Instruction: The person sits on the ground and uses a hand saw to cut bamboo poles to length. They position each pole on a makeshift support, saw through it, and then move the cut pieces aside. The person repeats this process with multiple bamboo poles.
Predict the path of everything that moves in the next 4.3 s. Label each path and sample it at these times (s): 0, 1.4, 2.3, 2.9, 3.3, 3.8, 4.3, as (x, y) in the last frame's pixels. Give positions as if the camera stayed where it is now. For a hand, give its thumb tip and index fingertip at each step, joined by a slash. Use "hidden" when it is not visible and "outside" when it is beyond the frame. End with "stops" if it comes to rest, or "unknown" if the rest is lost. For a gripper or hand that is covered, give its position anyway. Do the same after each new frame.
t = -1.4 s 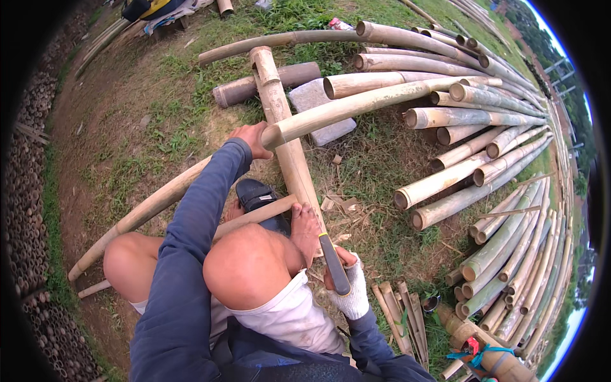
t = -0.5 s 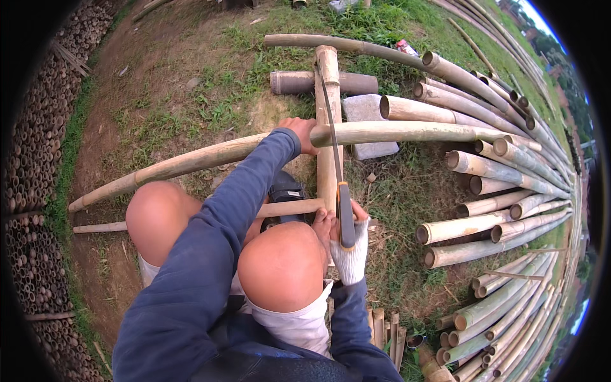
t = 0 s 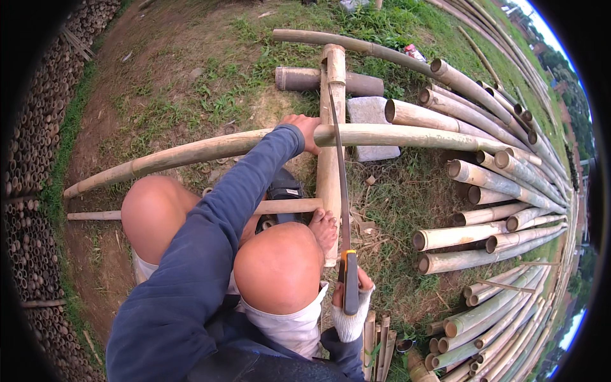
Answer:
hand saw with yellow and black handle: (346, 224) (339, 132) (344, 240) (345, 213) (344, 252) (341, 189) (344, 195)
right hand: (339, 273)/(356, 257) (335, 186)/(349, 169) (338, 295)/(356, 281) (340, 267)/(355, 250) (335, 309)/(352, 296) (330, 235)/(351, 216) (332, 238)/(352, 219)

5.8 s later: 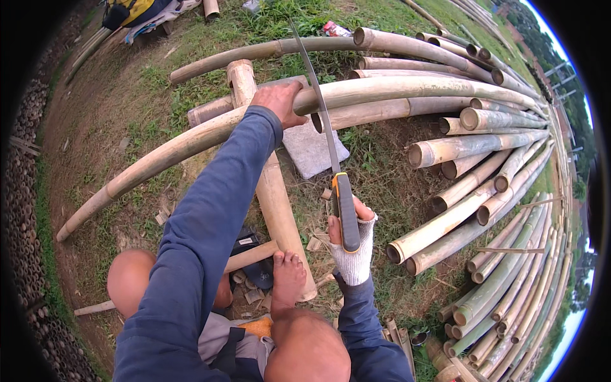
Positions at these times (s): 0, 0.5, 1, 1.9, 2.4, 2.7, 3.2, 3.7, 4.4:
hand saw with yellow and black handle: (333, 158) (348, 210) (331, 142) (328, 139) (340, 178) (334, 155) (324, 123) (321, 113) (336, 167)
long bamboo pole: (196, 140) (177, 148) (179, 153) (180, 156) stops
right hand: (330, 215)/(348, 195) (353, 278)/(370, 260) (337, 206)/(351, 181) (335, 190)/(345, 165) (350, 234)/(363, 209) (344, 217)/(354, 191) (335, 183)/(346, 160) (327, 165)/(338, 141) (346, 228)/(357, 203)

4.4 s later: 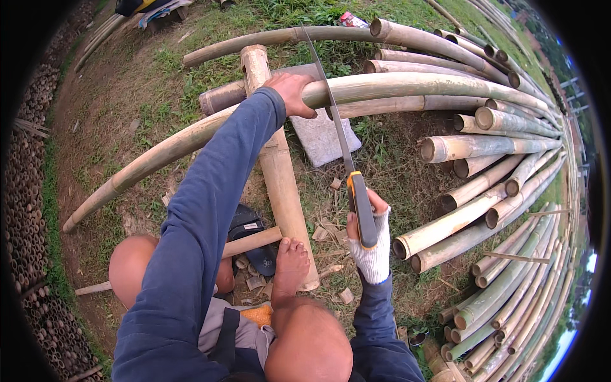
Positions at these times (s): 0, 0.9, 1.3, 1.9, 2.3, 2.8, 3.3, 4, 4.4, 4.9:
hand saw with yellow and black handle: (347, 155) (348, 147) (365, 204) (363, 200) (347, 110) (345, 96) (342, 91) (362, 163) (368, 182) (368, 187)
left hand: (312, 115)/(310, 83) (316, 114)/(313, 84) (322, 114)/(316, 86) (321, 112)/(314, 86) (322, 111)/(316, 83) (321, 110)/(316, 85) (321, 110)/(316, 83) (320, 104)/(316, 81) (325, 115)/(317, 86) (324, 112)/(347, 74)
right hand: (353, 218)/(366, 193) (354, 200)/(368, 176) (367, 264)/(381, 244) (367, 263)/(379, 241) (353, 160)/(364, 136) (349, 147)/(360, 124) (344, 142)/(357, 119) (369, 226)/(384, 199) (376, 256)/(394, 229) (374, 261)/(392, 236)

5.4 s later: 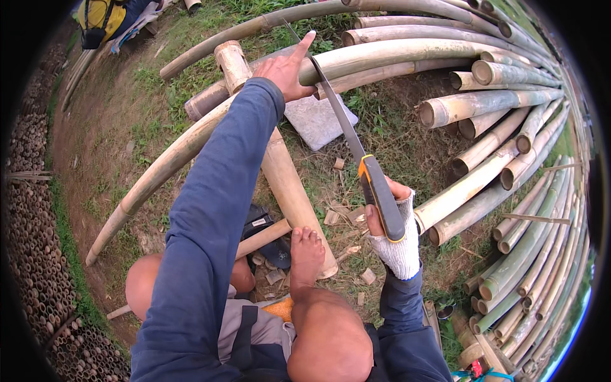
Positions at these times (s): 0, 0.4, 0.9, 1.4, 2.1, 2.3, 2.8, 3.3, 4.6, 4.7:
hand saw with yellow and black handle: (354, 141) (349, 141) (350, 150) (375, 145) (373, 272) (369, 261) (354, 257) (356, 249) hidden hidden
long bamboo pole: (180, 153) (175, 164) (170, 165) (163, 177) (179, 215) (193, 214) (266, 244) stops
thick pale bamboo pole: hidden hidden (417, 89) (417, 89) (417, 89) (417, 89) (435, 81) (429, 80) (334, 52) (352, 75)
left hand: (314, 86)/(313, 32) (318, 95)/(319, 38) (317, 92)/(312, 32) (319, 99)/(317, 45) (323, 150)/(313, 108) (332, 163)/(320, 117) (357, 120)/(335, 104) (348, 109)/(344, 111) (110, 170)/(119, 164) (101, 206)/(110, 199)
right hand: (371, 216)/(384, 188) (360, 205)/(374, 182) (355, 198)/(364, 181) (378, 222)/(397, 208) (389, 325)/(382, 327) (381, 311)/(378, 311) (348, 307)/(347, 308) (348, 309)/(350, 309) (370, 100)/(345, 90) (368, 85)/(336, 72)

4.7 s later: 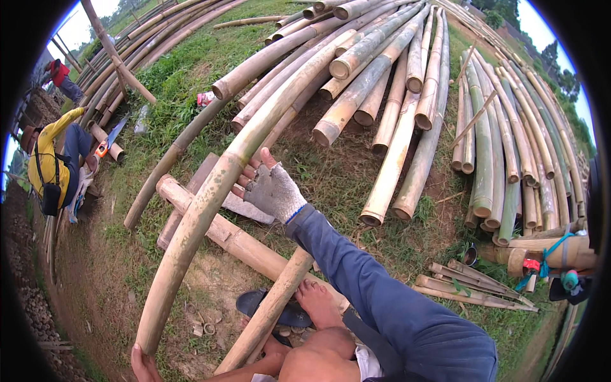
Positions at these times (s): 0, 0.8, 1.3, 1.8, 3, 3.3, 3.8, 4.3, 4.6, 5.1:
long bamboo pole: (267, 310) (267, 310) (267, 310) (267, 310) (257, 311) (235, 308) (184, 348) outside (196, 358) (199, 333)
thick pale bamboo pole: (234, 162) (341, 141) (451, 221) (482, 230) hidden hidden hidden hidden hidden hidden
left hand: (132, 345)/(137, 338) (140, 352)/(146, 344) (173, 288)/(193, 279) (336, 293)/(335, 278) (251, 362)/(234, 345) (234, 354)/(211, 337) unknown
right hand: (262, 154)/(240, 159) (264, 240)/(263, 192) (470, 143)/(452, 140) (359, 289)/(339, 271) (358, 301)/(360, 281) (328, 308)/(327, 290) (219, 337)/(198, 306) (189, 333)/(145, 308) (268, 278)/(230, 260) (271, 265)/(233, 248)

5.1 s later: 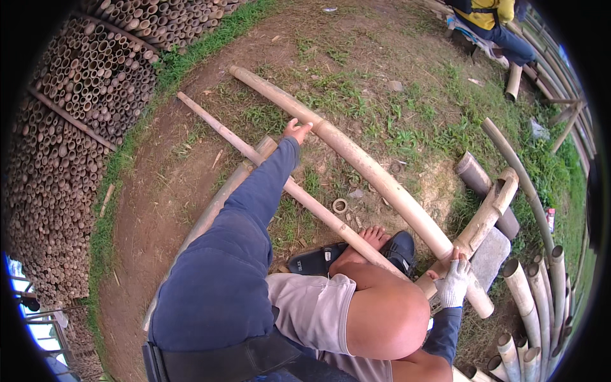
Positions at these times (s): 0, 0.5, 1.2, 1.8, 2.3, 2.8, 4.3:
long bamboo pole: (368, 167) (360, 158) (361, 164) (371, 169) (412, 215) (425, 193) (439, 195)
thin bamboo measuring stick: (298, 193) (282, 189) (322, 179) (355, 184) (440, 245) (471, 241) (507, 241)
left hand: (310, 120)/(299, 120) (322, 212)/(330, 199) (373, 212)/(392, 206) (397, 217)/(416, 210) (388, 216)/(411, 200) (383, 181)/(405, 164) (418, 191)/(445, 180)
right hand: (432, 276)/(459, 247) (435, 258)/(458, 239) (451, 260)/(457, 248) (442, 278)/(456, 256) (449, 284)/(474, 269) (470, 270)/(494, 256) (477, 248)/(497, 236)

